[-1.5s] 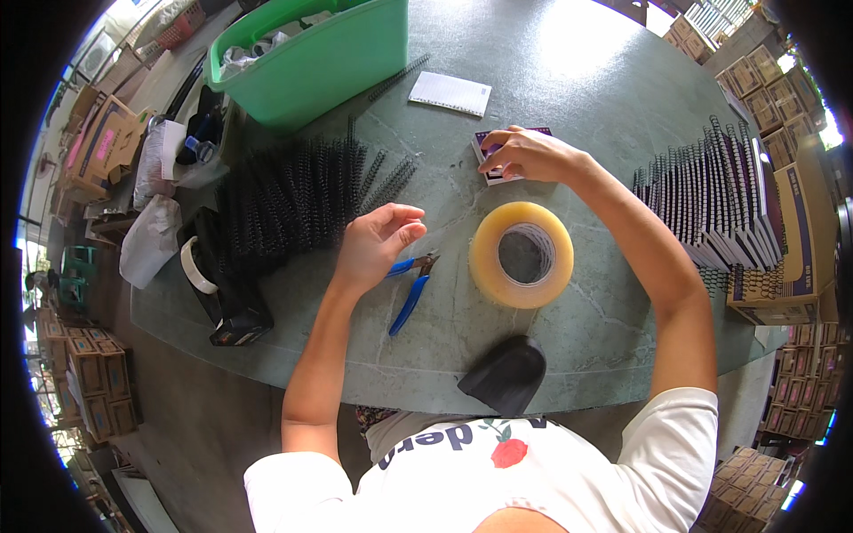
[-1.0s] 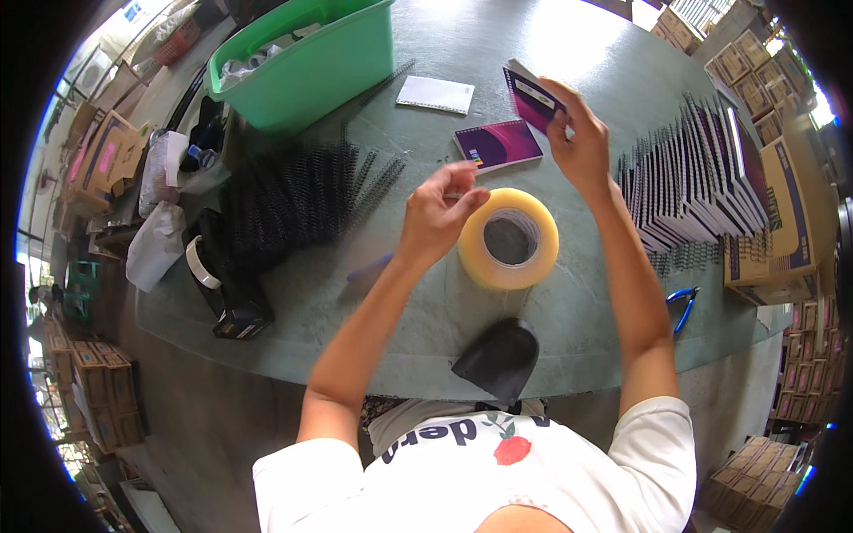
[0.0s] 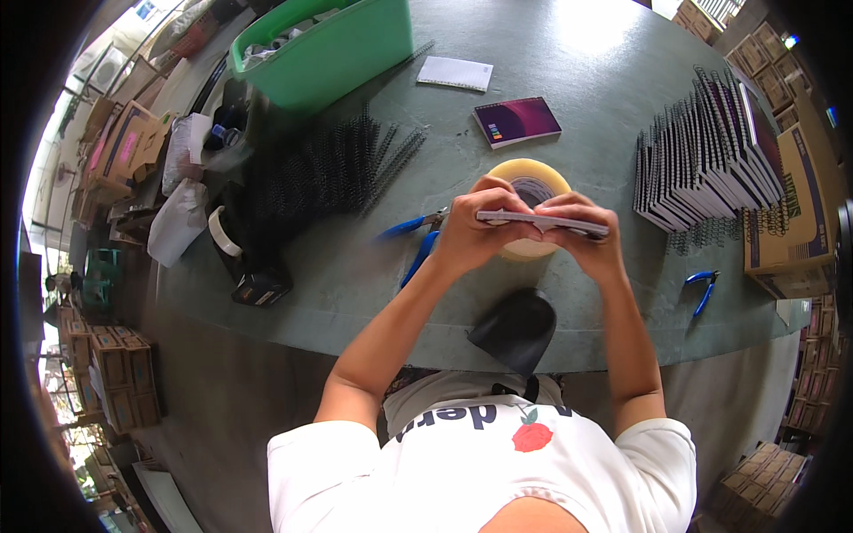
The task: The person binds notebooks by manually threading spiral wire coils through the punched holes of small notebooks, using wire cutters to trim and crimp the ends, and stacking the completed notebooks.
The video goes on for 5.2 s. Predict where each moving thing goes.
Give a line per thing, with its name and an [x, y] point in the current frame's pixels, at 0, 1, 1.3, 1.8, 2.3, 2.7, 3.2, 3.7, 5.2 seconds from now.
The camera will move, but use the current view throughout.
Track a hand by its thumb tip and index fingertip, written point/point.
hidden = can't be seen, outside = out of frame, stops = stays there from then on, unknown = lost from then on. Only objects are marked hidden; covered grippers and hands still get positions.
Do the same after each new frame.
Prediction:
purple pocket notebook: [541, 224] [538, 209] [536, 206] [536, 215] [534, 213] [533, 213] [535, 214] stops
black spiral wire coil: hidden [384, 165] [439, 229] [436, 258] [439, 196] [432, 196] [437, 196] [429, 202] [479, 205]
black rubber pad: [514, 330] [514, 330] [514, 330] [514, 330] [514, 330] [514, 330] [514, 330] [515, 300] [506, 311]
left hand: [533, 236]/[529, 217] [370, 154]/[364, 125] [460, 217]/[471, 188] [460, 188]/[470, 222] [472, 196]/[472, 176] [467, 206]/[465, 189] [488, 211]/[484, 187] [506, 304]/[523, 268] [490, 218]/[501, 191]
right hand: [543, 234]/[546, 196] [546, 220]/[543, 196] [543, 217]/[539, 195] [545, 224]/[539, 202] [545, 219]/[539, 200] [544, 219]/[538, 198] [544, 219]/[537, 198] [541, 223]/[536, 198] [540, 213]/[538, 201]

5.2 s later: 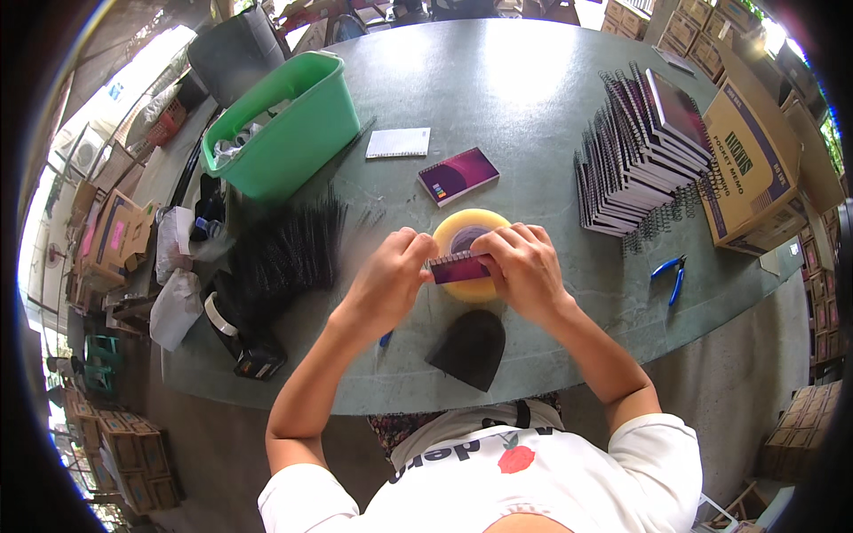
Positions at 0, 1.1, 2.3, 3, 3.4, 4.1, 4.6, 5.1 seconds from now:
black spiral wire coil: [424, 263] [418, 264] [410, 242] [415, 260] [418, 270] [453, 267] stops
black rubber pad: [469, 349] [469, 349] [461, 330] [439, 272] [475, 356] [471, 341] stops
left hand: [436, 271]/[440, 246] [416, 269]/[415, 256] [456, 312]/[457, 282] [439, 271]/[454, 253] [481, 328]/[482, 306] [454, 270]/[454, 263] [469, 269]/[455, 253] [458, 272]/[450, 257]
right hand: [481, 257]/[475, 246] [460, 269]/[453, 253] [489, 262]/[490, 240] [484, 269]/[480, 259] [484, 272]/[476, 258] [486, 269]/[478, 259] [474, 267]/[473, 251] [473, 269]/[476, 252]

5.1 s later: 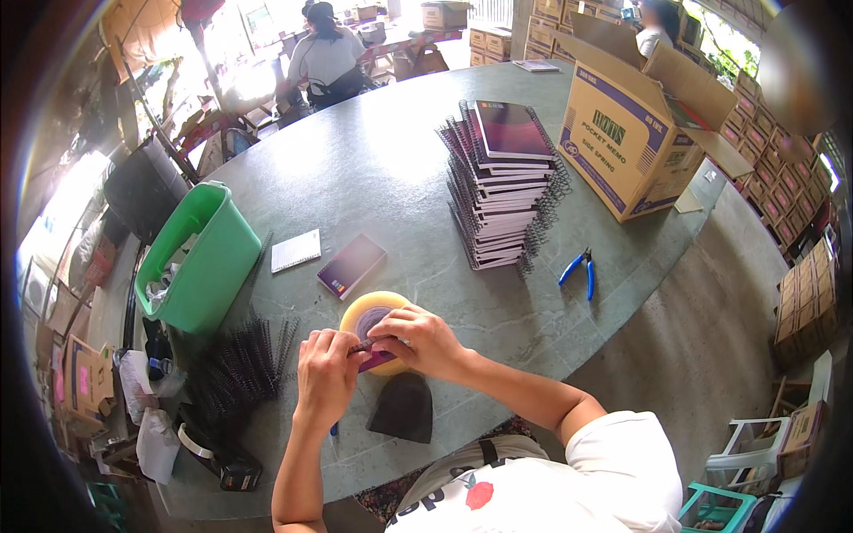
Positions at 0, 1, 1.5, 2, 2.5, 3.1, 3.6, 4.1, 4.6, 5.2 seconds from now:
purple pocket notebook: [384, 350] [373, 351] [380, 344] [386, 346] [379, 352] [390, 352] [371, 351] [480, 227] [507, 133] [507, 133]
black spiral wire coil: [357, 348] [349, 351] [347, 343] [336, 355] [359, 352] [371, 355] [362, 343] [465, 228] [480, 144] [480, 144]
black rubber pad: [401, 408] [407, 407] [383, 388] [386, 375] [413, 375] [427, 415] stops
left hand: [366, 356]/[353, 345] [395, 393]/[383, 369] [368, 371]/[369, 355] [376, 367]/[377, 350] [402, 370]/[401, 353] [392, 353]/[386, 335] [421, 353]/[420, 337] [352, 325]/[331, 304] [338, 295]/[334, 291] [343, 280]/[341, 270]
right hand: [377, 349]/[374, 333] [387, 340]/[380, 322] [406, 343]/[390, 330] [407, 352]/[384, 338] [410, 351]/[383, 326] [410, 350]/[396, 340] [422, 352]/[409, 346] [495, 245]/[474, 219] [494, 182]/[487, 142] [440, 314]/[424, 288]

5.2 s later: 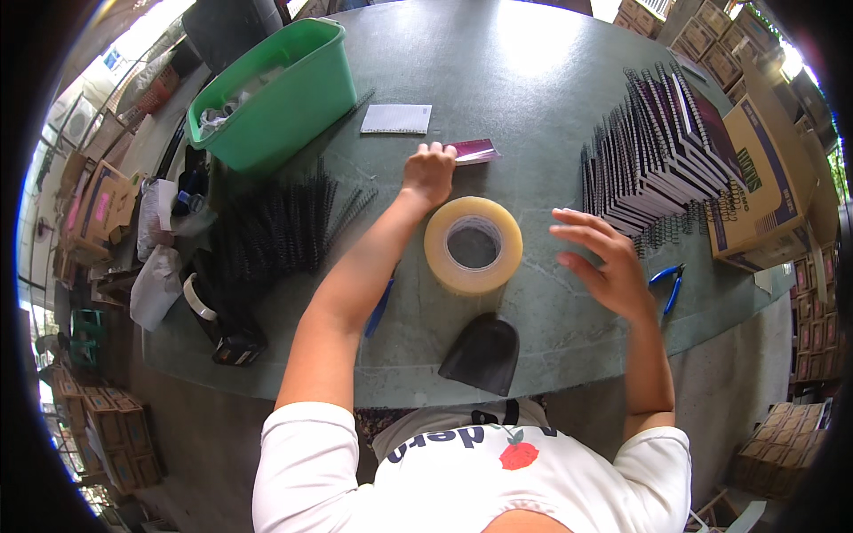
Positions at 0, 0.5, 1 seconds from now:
purple pocket notebook: [461, 153] [471, 185] [468, 239]
left hand: [444, 169]/[446, 158] [473, 253]/[480, 232] [346, 242]/[339, 234]
right hand: [560, 260]/[557, 225] [499, 189]/[493, 163] [475, 246]/[472, 234]

